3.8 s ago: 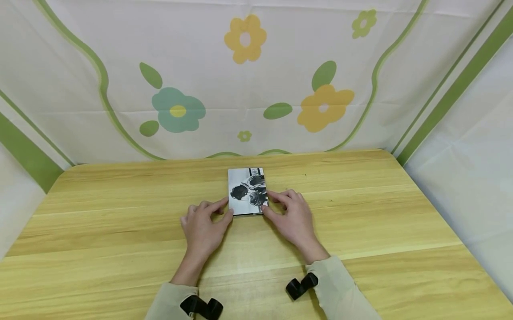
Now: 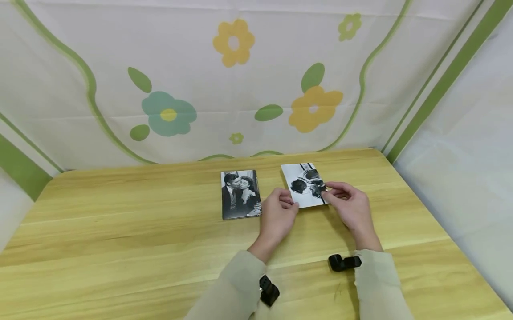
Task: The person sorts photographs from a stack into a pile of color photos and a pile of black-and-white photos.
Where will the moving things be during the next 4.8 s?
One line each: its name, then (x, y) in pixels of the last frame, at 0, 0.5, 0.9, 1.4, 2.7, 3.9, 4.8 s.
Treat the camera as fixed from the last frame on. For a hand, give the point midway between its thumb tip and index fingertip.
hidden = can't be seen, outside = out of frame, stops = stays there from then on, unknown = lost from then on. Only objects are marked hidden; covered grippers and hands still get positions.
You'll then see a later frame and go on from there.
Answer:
left hand: (296, 202) (298, 204) (296, 205) (297, 204) (297, 204) (201, 204) (219, 208)
right hand: (325, 190) (326, 191) (326, 192) (325, 193) (327, 191) (267, 193) (261, 200)

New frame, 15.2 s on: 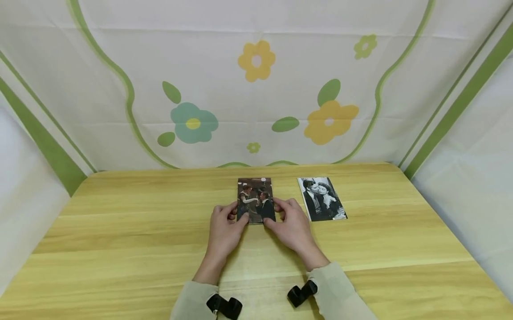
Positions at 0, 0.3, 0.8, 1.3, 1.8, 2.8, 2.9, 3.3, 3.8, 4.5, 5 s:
color photo of couple facing each other: (256, 200) (256, 199) (254, 196) (246, 196) (200, 197) (190, 203) stops
left hand: (242, 210) (241, 209) (236, 206) (228, 205) (179, 207) (167, 211) (167, 209) (198, 200) (233, 202) (235, 208) (241, 210)
right hand: (269, 210) (269, 210) (268, 207) (261, 206) (214, 208) (201, 214) (201, 214) (244, 195) (286, 197) (274, 207) (270, 209)

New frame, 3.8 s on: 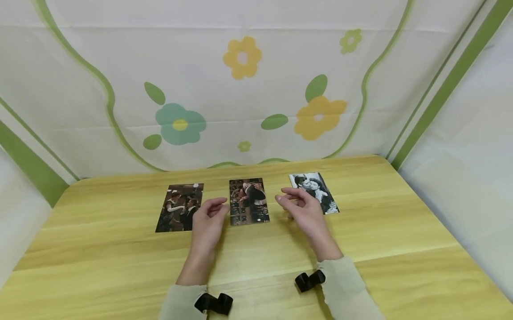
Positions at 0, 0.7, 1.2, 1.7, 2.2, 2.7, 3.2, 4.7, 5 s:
color photo of embracing couple: (248, 201) (248, 201) (249, 201) (249, 201) (250, 201) (249, 199) (246, 192) (177, 203) (177, 204)
left hand: (226, 204) (228, 210) (234, 211) (234, 210) (234, 210) (232, 208) (226, 202) (154, 210) (154, 212)
right hand: (280, 196) (267, 206) (263, 209) (262, 210) (262, 210) (262, 207) (261, 199) (192, 214) (191, 216)

